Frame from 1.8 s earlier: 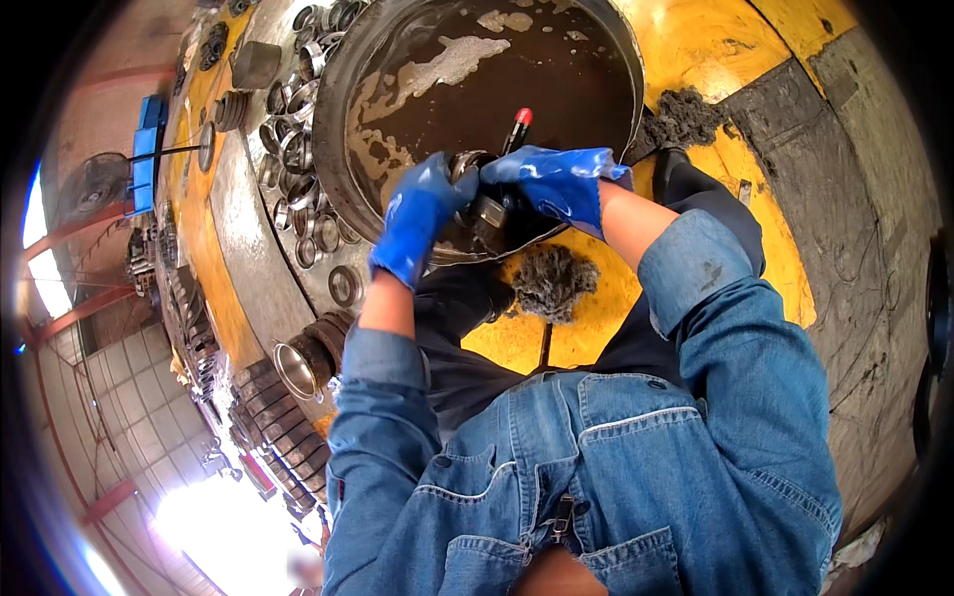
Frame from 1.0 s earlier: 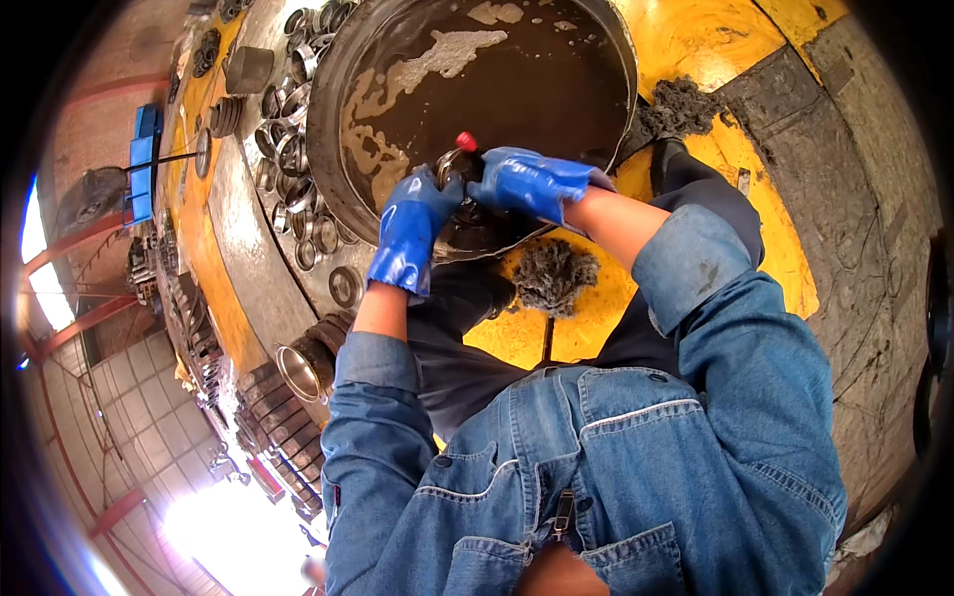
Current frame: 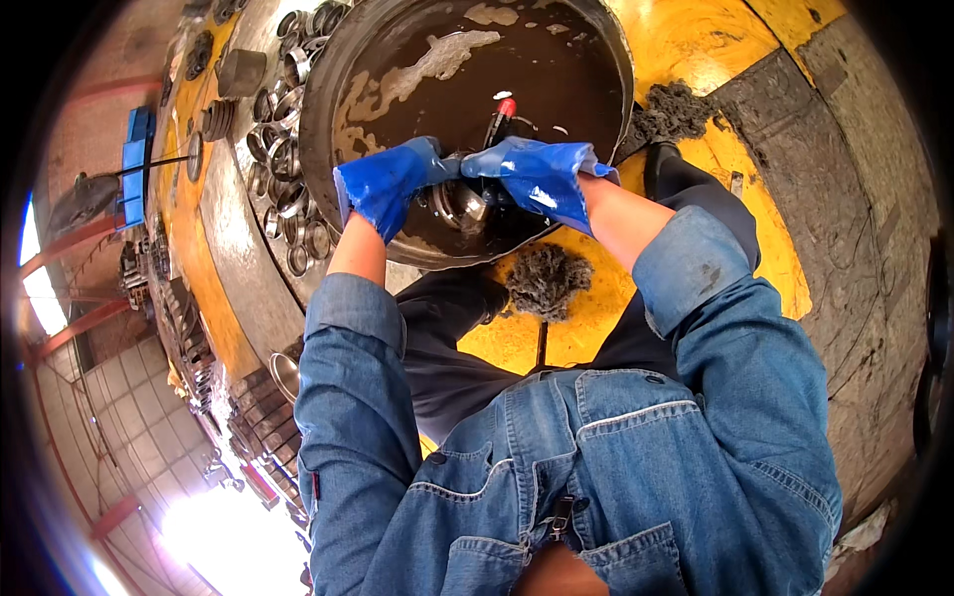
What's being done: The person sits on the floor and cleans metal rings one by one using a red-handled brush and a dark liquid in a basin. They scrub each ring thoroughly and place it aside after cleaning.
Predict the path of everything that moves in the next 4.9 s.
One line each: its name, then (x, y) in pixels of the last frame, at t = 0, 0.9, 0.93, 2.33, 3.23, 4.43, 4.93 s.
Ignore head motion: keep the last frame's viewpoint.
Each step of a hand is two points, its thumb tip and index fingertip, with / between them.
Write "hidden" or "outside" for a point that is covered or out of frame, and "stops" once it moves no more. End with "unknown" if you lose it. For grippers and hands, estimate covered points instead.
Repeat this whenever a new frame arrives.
black brush with red-tipped handle: (495, 137) (503, 145) (487, 151) (485, 152) (462, 172) (498, 136) (499, 84)
shiny steel bearing ring: (458, 191) (459, 183) (456, 187) (459, 182) (439, 196) (464, 212) (464, 212)
left hand: (460, 166)/(442, 166) (461, 174)/(436, 177) (465, 172)/(442, 174) (460, 176)/(431, 177) (435, 177)/(413, 188) (453, 191)/(457, 184) (374, 139)/(413, 131)
right hand: (467, 170)/(469, 186) (477, 180)/(478, 197) (476, 185)/(481, 196) (483, 190)/(483, 194) (462, 183)/(456, 162) (491, 156)/(510, 151) (463, 97)/(471, 117)

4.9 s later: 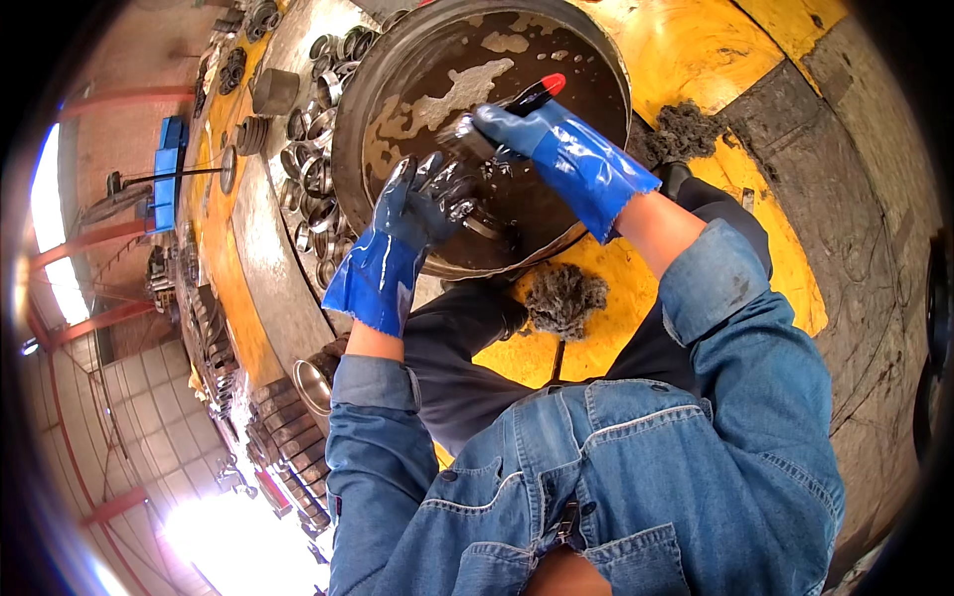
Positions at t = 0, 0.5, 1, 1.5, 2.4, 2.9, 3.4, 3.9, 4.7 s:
black brush with red-tipped handle: (513, 109) (490, 137) (511, 109) (511, 159) (475, 169) (508, 227) (505, 172) (516, 181) (509, 170)
shiny steel bearing ring: (480, 226) (480, 226) (480, 226) (476, 208) (461, 215) (472, 199) (467, 205) (479, 194) (475, 198)
left hand: (403, 156)/(440, 151) (402, 135)/(449, 131) (423, 138)/(453, 132) (480, 203)/(464, 208) (475, 222)/(470, 213) (480, 210)/(464, 193) (476, 196)/(475, 195) (472, 187)/(475, 195) (478, 181)/(474, 190)
right hand: (480, 120)/(489, 138) (461, 150)/(470, 158) (480, 142)/(489, 138) (502, 176)/(521, 165) (464, 167)/(484, 182) (493, 199)/(492, 192) (487, 189)/(500, 196) (496, 208)/(517, 202) (489, 196)/(506, 197)

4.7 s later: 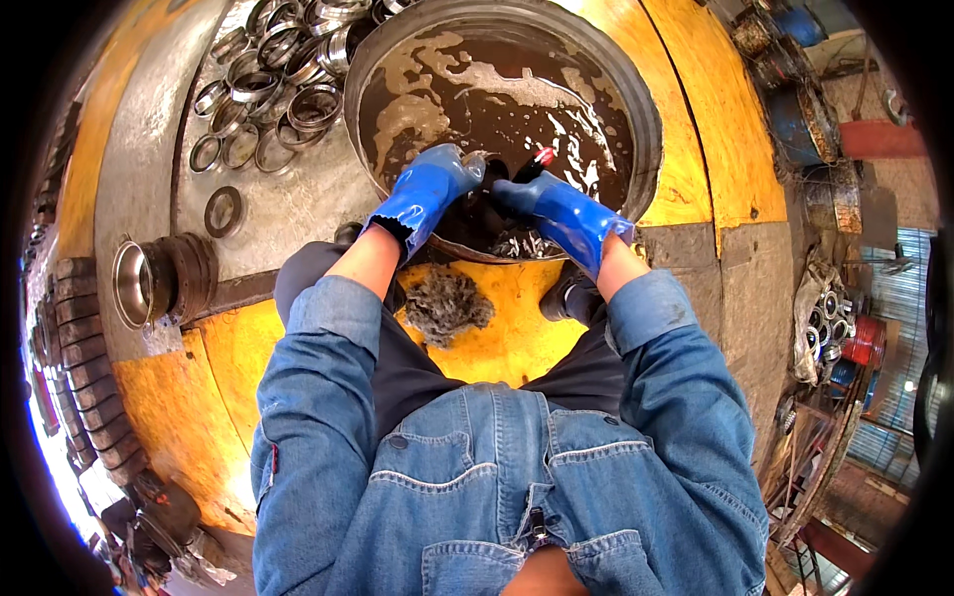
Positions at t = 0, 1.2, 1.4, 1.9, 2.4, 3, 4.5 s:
black brush with red-tipped handle: (526, 174) (555, 189) (511, 180) (557, 187) (510, 182) (501, 182) (533, 178)
left hand: (483, 162)/(455, 163) (457, 175)/(439, 161) (459, 166)/(446, 165) (480, 181)/(453, 164) (475, 170)/(458, 166) (480, 173)/(448, 167) (457, 172)/(435, 158)
right hand: (494, 183)/(501, 193) (529, 186)/(505, 197) (491, 198)/(486, 203) (533, 187)/(515, 195) (502, 197)/(496, 203) (500, 196)/(496, 195) (510, 189)/(494, 204)

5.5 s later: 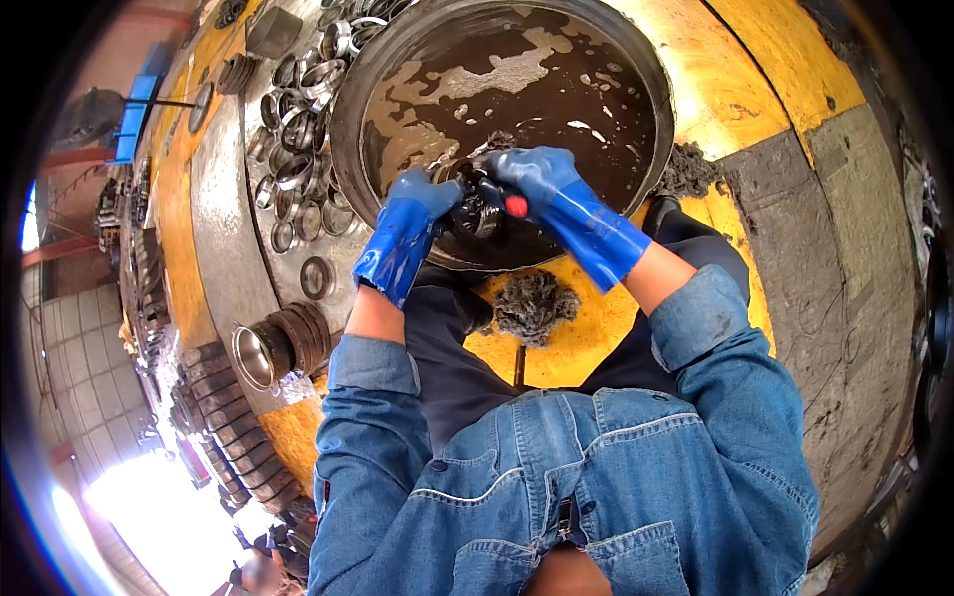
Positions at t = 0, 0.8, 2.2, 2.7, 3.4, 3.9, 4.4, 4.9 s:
black brush with red-tipped handle: (495, 192) (536, 141) (574, 190) (574, 191) (573, 192) (579, 185) (585, 191) (595, 190)
shiny steel bearing ring: (462, 194) (461, 188) (489, 158) (477, 164) (470, 163) (475, 164) (488, 155) (508, 157)
left hand: (463, 185)/(448, 190) (456, 187)/(439, 174) (446, 175)/(451, 174) (436, 183)/(441, 178) (422, 182)/(432, 182) (427, 185)/(438, 193) (427, 186)/(435, 184) (456, 176)/(457, 173)
right hand: (496, 183)/(498, 169) (502, 144)/(497, 154) (562, 196)/(578, 194) (565, 192)/(579, 191) (565, 192)/(577, 191) (568, 188)/(583, 190) (571, 194)/(589, 191) (575, 190)/(593, 189)

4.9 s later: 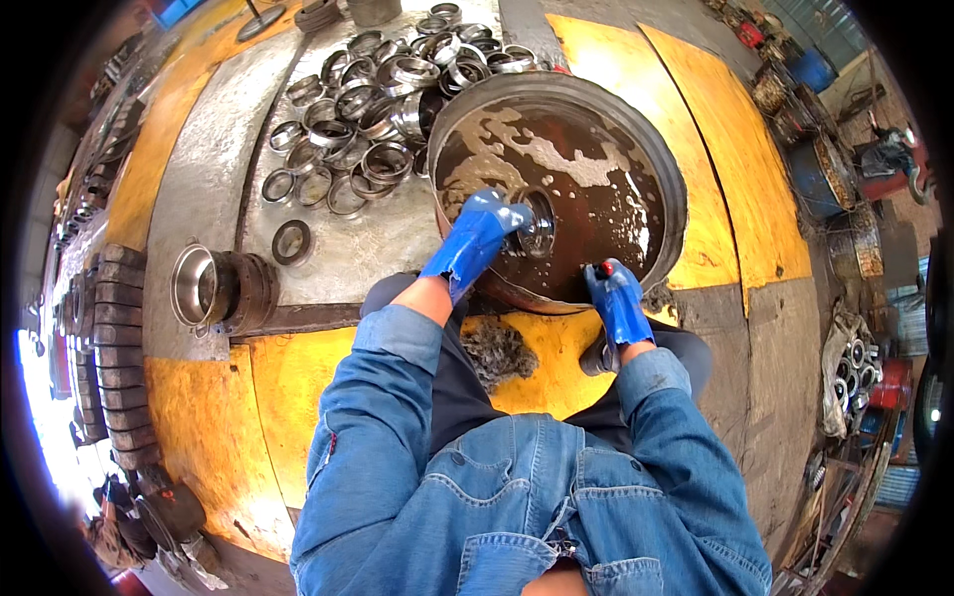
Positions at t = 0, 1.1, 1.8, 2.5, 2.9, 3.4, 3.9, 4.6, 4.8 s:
black brush with red-tipped handle: (602, 273) (598, 259) (661, 220) (672, 218) (680, 223) (674, 224) (685, 217) (656, 206) (624, 210)
shiny steel bearing ring: (529, 222) (340, 219) stops
large brownish metal ring: hidden hidden hidden hidden hidden hidden hidden (547, 204) (540, 231)
left hand: (526, 213)/(520, 212) (557, 247)/(550, 237) (555, 194)/(537, 158) (594, 249)/(579, 232) (574, 252)/(584, 236) (591, 267)/(596, 253) (605, 245)/(609, 234) (527, 197)/(525, 192) (519, 214)/(518, 212)
right hand: (588, 267)/(600, 272) (585, 254)/(594, 258) (653, 202)/(645, 209) (664, 201)/(655, 204) (679, 204)/(668, 204) (673, 209)/(664, 209) (682, 222)/(669, 218) (649, 204)/(636, 214) (621, 204)/(614, 216)

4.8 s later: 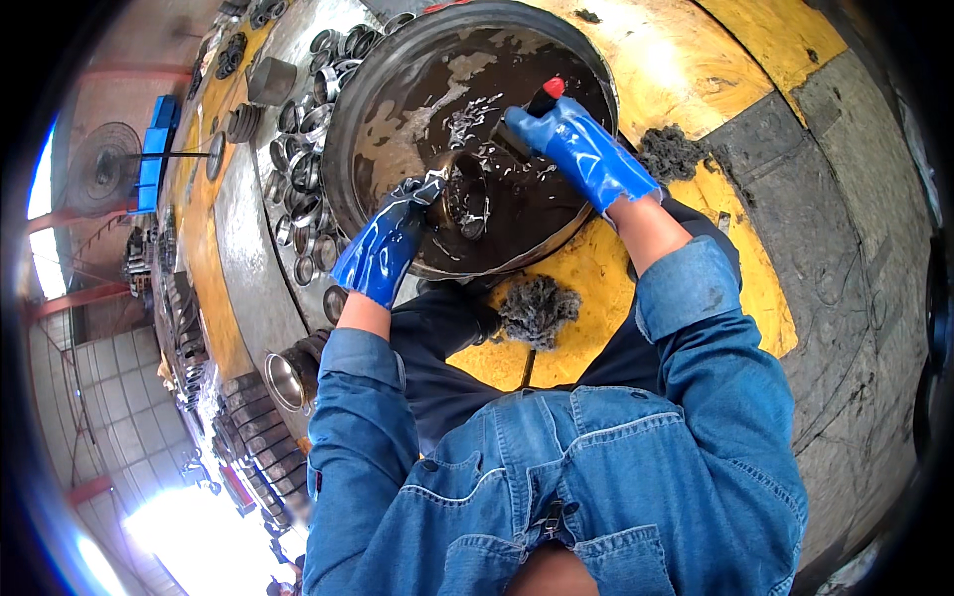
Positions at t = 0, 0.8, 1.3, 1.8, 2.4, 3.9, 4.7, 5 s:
black brush with red-tipped handle: (529, 113) (518, 151) (462, 154) (497, 124) (522, 138) (527, 136) (459, 164) (538, 143)
left hand: (428, 198)/(430, 195) (463, 229)/(448, 207) (457, 238)/(443, 215) (456, 236)/(440, 206) (457, 233)/(441, 212) (448, 238)/(427, 221) (462, 219)/(441, 197) (465, 218)/(443, 198)
right hand: (511, 114)/(530, 125) (503, 158)/(521, 156) (436, 172)/(460, 172) (475, 135)/(496, 138) (504, 147)/(522, 146) (513, 134)/(518, 155) (440, 171)/(458, 166) (507, 142)/(525, 154)

